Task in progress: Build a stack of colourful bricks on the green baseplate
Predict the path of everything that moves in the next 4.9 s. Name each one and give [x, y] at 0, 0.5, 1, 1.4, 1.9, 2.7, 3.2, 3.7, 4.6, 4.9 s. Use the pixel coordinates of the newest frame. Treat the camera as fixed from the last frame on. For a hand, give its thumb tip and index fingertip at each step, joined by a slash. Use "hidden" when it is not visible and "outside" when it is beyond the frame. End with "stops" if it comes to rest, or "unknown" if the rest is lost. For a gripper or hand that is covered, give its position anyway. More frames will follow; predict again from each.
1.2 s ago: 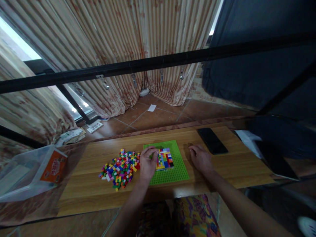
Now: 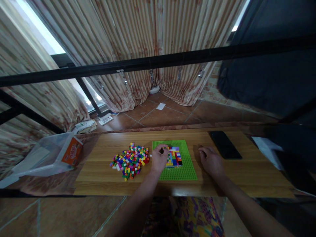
small dark brick: hidden hidden hidden hidden hidden [129, 171] [134, 164] [133, 158] [170, 150] [170, 150]
left hand: [167, 149]/[169, 148] [156, 153]/[159, 151] [130, 182]/[131, 180] [123, 182]/[125, 177] [125, 179]/[125, 179] [132, 173]/[132, 174] [135, 165]/[136, 164] [134, 160]/[134, 158] [168, 150]/[170, 150] [168, 151]/[169, 150]

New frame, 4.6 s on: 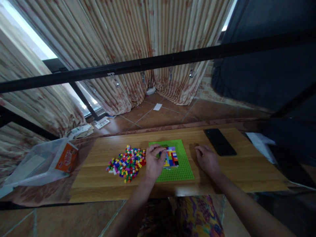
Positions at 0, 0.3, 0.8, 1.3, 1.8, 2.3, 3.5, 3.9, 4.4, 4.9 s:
pile of loose colourful bricks: [128, 163] [128, 163] [128, 163] [128, 163] [128, 163] [128, 163] [128, 163] [130, 163] [135, 159] [133, 162]
left hand: [165, 151]/[166, 150] [165, 152]/[166, 150] [165, 151]/[166, 149] [164, 150]/[166, 150] [163, 151]/[165, 145] [164, 150]/[167, 147] [108, 171]/[112, 161] [117, 163]/[120, 158] [123, 160]/[125, 155] [113, 163]/[115, 159]
right hand: [198, 150]/[195, 150] [198, 150]/[195, 150] [198, 150]/[195, 150] [197, 150]/[195, 150] [197, 150]/[195, 150] [197, 150]/[195, 150] [140, 185]/[137, 185] [131, 183]/[129, 185] [135, 181]/[135, 185] [173, 155]/[171, 154]

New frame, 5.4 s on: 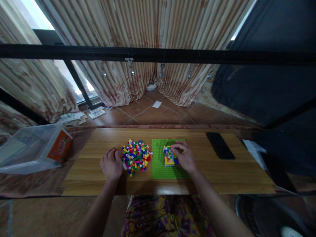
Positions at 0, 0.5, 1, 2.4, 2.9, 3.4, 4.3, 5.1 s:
small white brick: [152, 153] [152, 153] [152, 153] [152, 153] [152, 153] [152, 156] [177, 148] [181, 147]
right hand: [172, 148]/[171, 148] [170, 148]/[170, 145] [169, 148]/[170, 146] [175, 165]/[175, 143] [160, 165]/[156, 163] [156, 157]/[152, 160] [179, 149]/[177, 142] [182, 147]/[180, 143]

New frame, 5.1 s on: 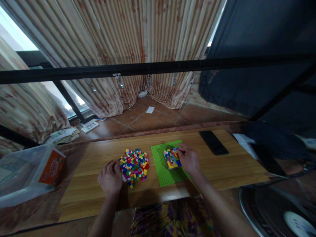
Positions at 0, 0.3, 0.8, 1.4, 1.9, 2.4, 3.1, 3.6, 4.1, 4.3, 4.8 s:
small red brick: hidden hidden hidden hidden hidden hidden [145, 181] [149, 170] [176, 150] stops
right hand: [178, 150]/[176, 145] [177, 147]/[179, 143] [173, 148]/[174, 146] [186, 144]/[183, 145] [149, 184]/[146, 184] [147, 184]/[147, 187] [149, 184]/[146, 186] [150, 172]/[147, 172] [177, 151]/[177, 150] [175, 152]/[175, 150] [174, 152]/[175, 150]

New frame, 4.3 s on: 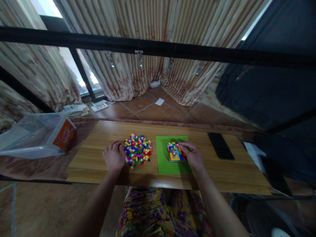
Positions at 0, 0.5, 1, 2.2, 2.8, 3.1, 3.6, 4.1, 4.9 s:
small toy brick: hidden hidden hidden [148, 161] [164, 154] [183, 148] [181, 144] stops
right hand: [180, 146]/[180, 144] [179, 145]/[180, 144] [179, 145]/[182, 143] [150, 162]/[148, 162] [166, 156]/[163, 155] [184, 149]/[183, 147] [182, 145]/[181, 145] [180, 145]/[182, 142] [181, 145]/[183, 142]

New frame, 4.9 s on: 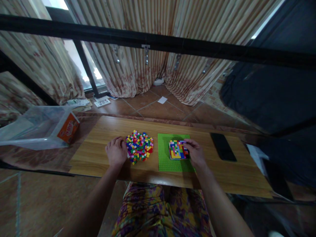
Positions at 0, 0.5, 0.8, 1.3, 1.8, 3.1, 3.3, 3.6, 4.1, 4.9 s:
small toy brick: hidden hidden hidden [147, 160] [150, 157] [186, 144] [187, 143] [186, 142] [185, 142] hidden
right hand: [184, 143]/[185, 141] [183, 143]/[184, 141] [185, 143]/[186, 140] [149, 162]/[146, 162] [151, 159]/[149, 160] [186, 143]/[185, 142] [187, 143]/[187, 141] [186, 143]/[186, 141] [185, 142]/[184, 141] [179, 146]/[177, 145]

